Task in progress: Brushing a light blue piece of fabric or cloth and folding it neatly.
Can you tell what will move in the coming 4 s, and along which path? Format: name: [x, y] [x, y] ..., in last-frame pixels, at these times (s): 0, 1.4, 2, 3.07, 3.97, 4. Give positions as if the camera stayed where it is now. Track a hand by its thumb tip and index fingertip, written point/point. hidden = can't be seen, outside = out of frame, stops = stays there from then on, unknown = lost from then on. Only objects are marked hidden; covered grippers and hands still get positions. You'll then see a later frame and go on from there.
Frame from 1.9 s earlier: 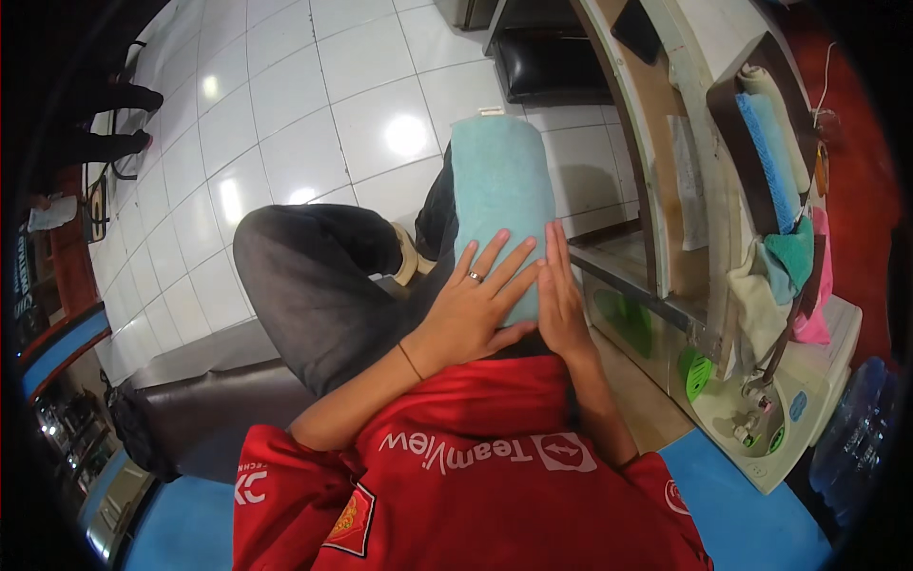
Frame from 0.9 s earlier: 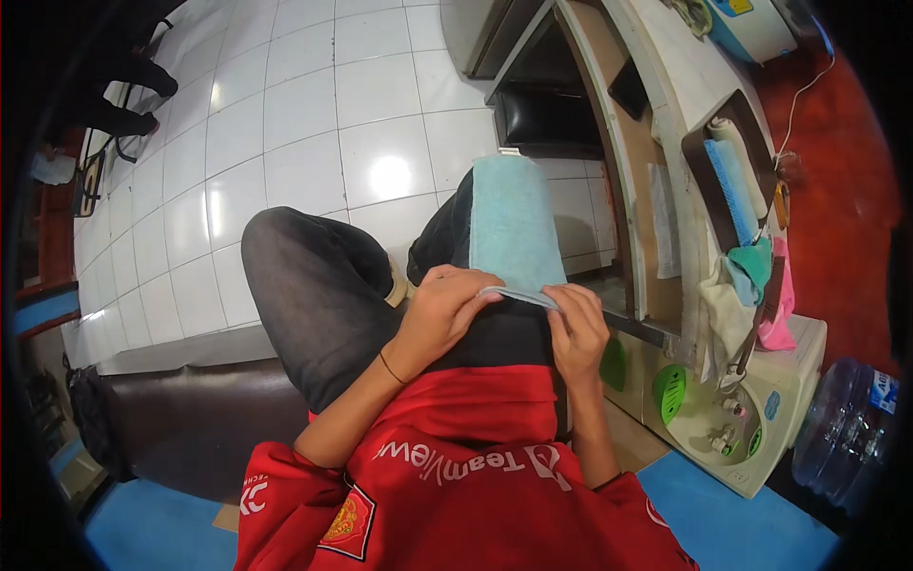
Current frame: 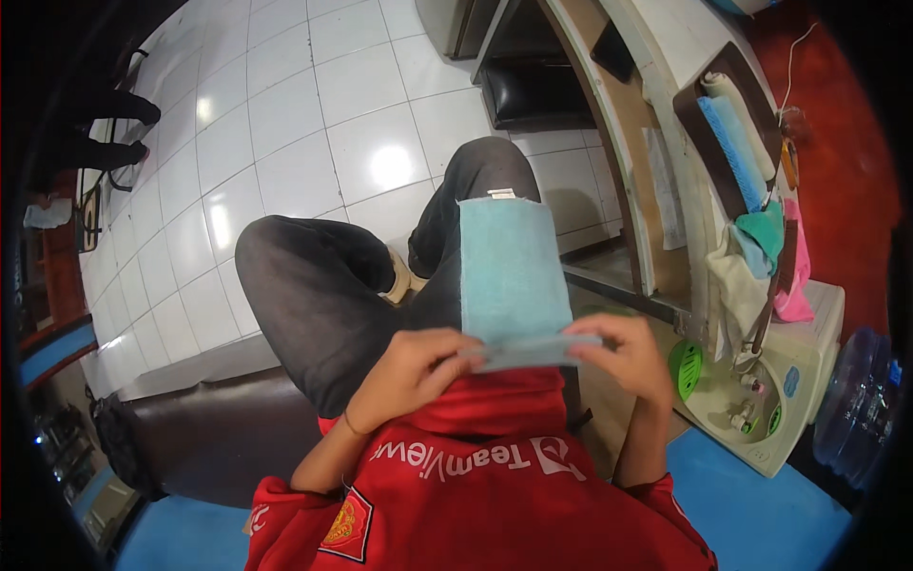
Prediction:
light blue cloth: [514, 283] [510, 249] [514, 247] [516, 255] [512, 277] [511, 278]
left hand: [475, 361]/[483, 349] [452, 209]/[441, 208] [494, 298]/[482, 237] [506, 287]/[486, 213] [493, 330]/[517, 265] [490, 333]/[515, 270]
right hand: [573, 343]/[569, 328] [562, 224]/[565, 205] [562, 281]/[570, 238] [549, 284]/[555, 225] [557, 344]/[547, 268] [558, 345]/[546, 270]

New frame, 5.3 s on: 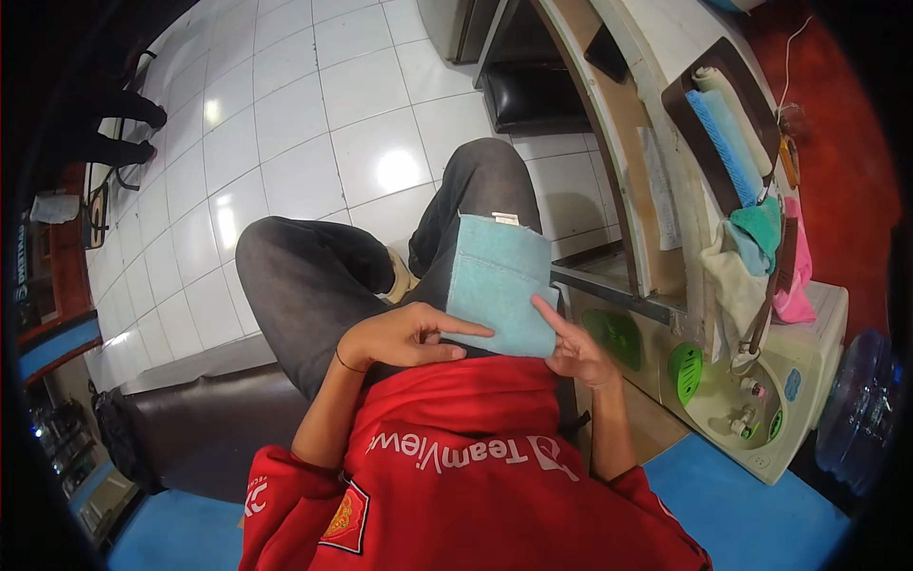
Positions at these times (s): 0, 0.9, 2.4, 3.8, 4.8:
left hand: [463, 356]/[491, 337] [468, 278]/[463, 230] [472, 216]/[463, 226] [543, 283]/[544, 237] [468, 298]/[446, 253]
right hand: [556, 368]/[535, 301] [563, 257]/[565, 236] [538, 234]/[535, 232] [562, 329]/[562, 283] [494, 232]/[488, 206]

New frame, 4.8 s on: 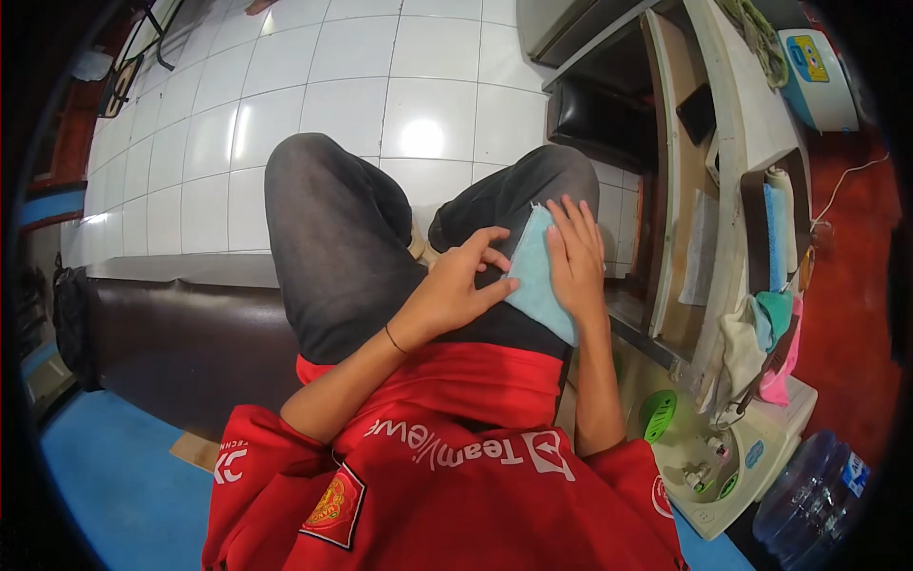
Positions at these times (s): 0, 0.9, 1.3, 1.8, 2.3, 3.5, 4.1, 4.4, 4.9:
left hand: [513, 285]/[503, 234] [524, 272]/[523, 232] [543, 265]/[555, 226] [562, 278]/[578, 236] [505, 220]/[501, 184] [519, 304]/[537, 295] [520, 276]/[524, 268] [514, 286]/[536, 273] [520, 301]/[545, 283]
right hand: [552, 232]/[551, 205] [554, 229]/[560, 201] [562, 286]/[585, 256] [586, 269]/[613, 238] [604, 278]/[622, 260] [566, 332]/[572, 316] [577, 313]/[583, 316] [581, 311]/[585, 308] [573, 322]/[577, 308]

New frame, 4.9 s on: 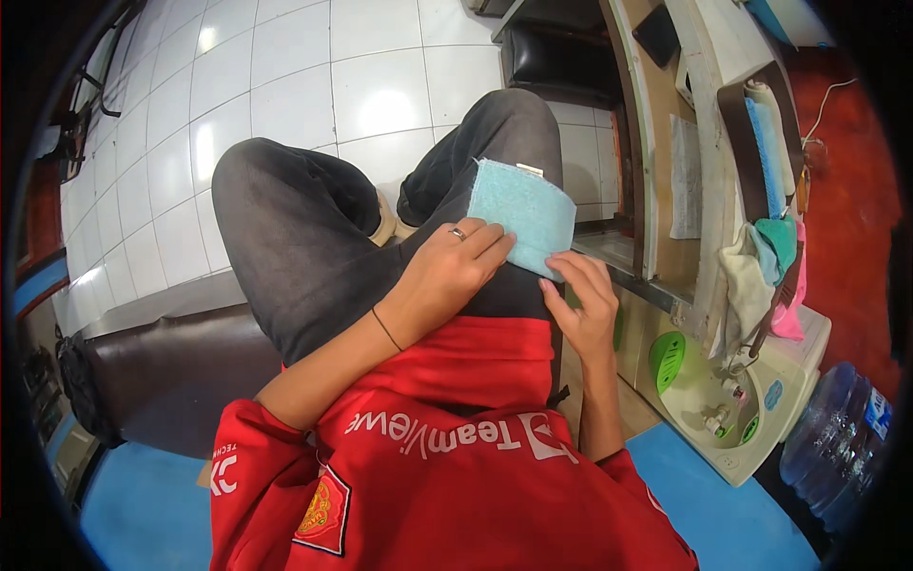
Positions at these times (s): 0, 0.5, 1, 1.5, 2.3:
light blue cloth: [522, 220] [523, 211] [521, 208] [519, 198] [510, 204]
left hand: [491, 266]/[513, 242] [498, 236]/[506, 224] [520, 259]/[537, 236] [531, 231]/[538, 217] [530, 242]/[544, 218]
right hand: [554, 278]/[555, 263] [565, 250]/[562, 239] [564, 235]/[567, 227] [551, 238]/[556, 218] [560, 221]/[560, 208]

